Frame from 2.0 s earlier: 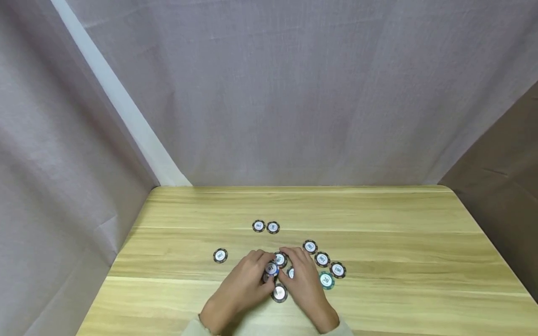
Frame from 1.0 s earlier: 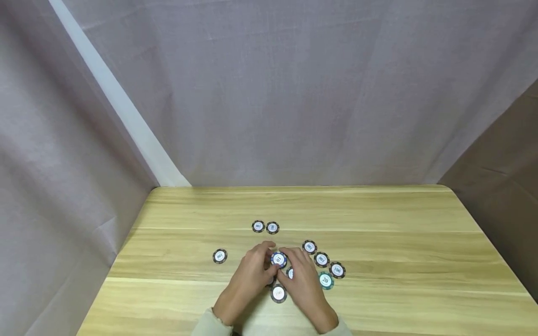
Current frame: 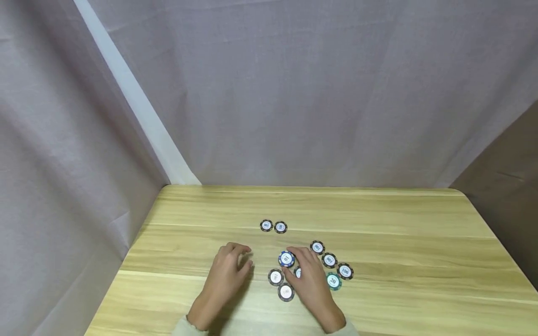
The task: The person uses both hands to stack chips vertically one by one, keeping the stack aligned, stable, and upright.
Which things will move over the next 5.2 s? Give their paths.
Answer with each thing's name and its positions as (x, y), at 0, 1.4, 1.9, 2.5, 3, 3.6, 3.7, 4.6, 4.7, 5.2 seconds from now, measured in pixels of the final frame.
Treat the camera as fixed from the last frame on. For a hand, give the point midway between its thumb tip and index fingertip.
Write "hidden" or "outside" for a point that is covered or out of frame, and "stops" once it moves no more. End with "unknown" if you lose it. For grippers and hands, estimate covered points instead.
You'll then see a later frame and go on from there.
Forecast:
black poker chip: hidden (229, 255) (231, 255) (232, 256) (236, 257) (260, 257) (263, 257) (286, 259) stops
left hand: (260, 256) (241, 256) (243, 257) (245, 257) (245, 260) (272, 256) (276, 256) (297, 256) stops

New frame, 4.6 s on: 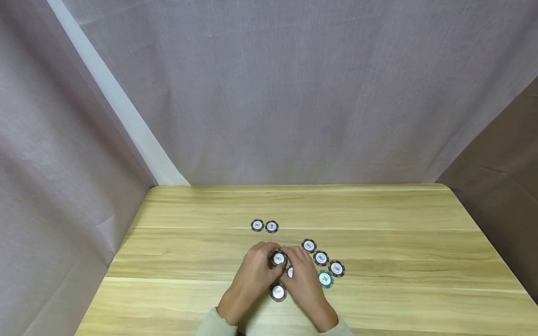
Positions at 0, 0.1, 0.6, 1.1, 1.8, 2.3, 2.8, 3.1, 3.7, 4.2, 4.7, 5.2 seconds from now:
black poker chip: (268, 277) (268, 277) (268, 277) (268, 277) (267, 277) (266, 281) (268, 275) (269, 268) (277, 258) stops
left hand: (289, 255) (290, 255) (286, 255) (277, 263) (278, 278) (274, 281) (274, 276) (278, 268) (286, 257) (287, 254) stops

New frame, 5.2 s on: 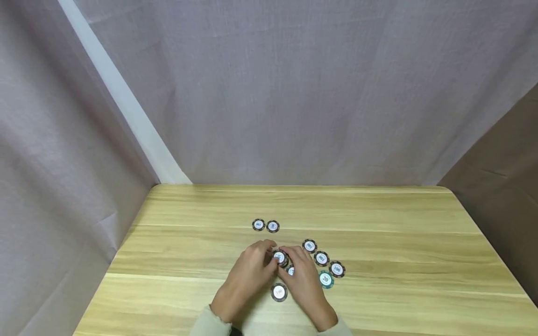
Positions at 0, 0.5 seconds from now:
left hand: (284, 251) (274, 232)

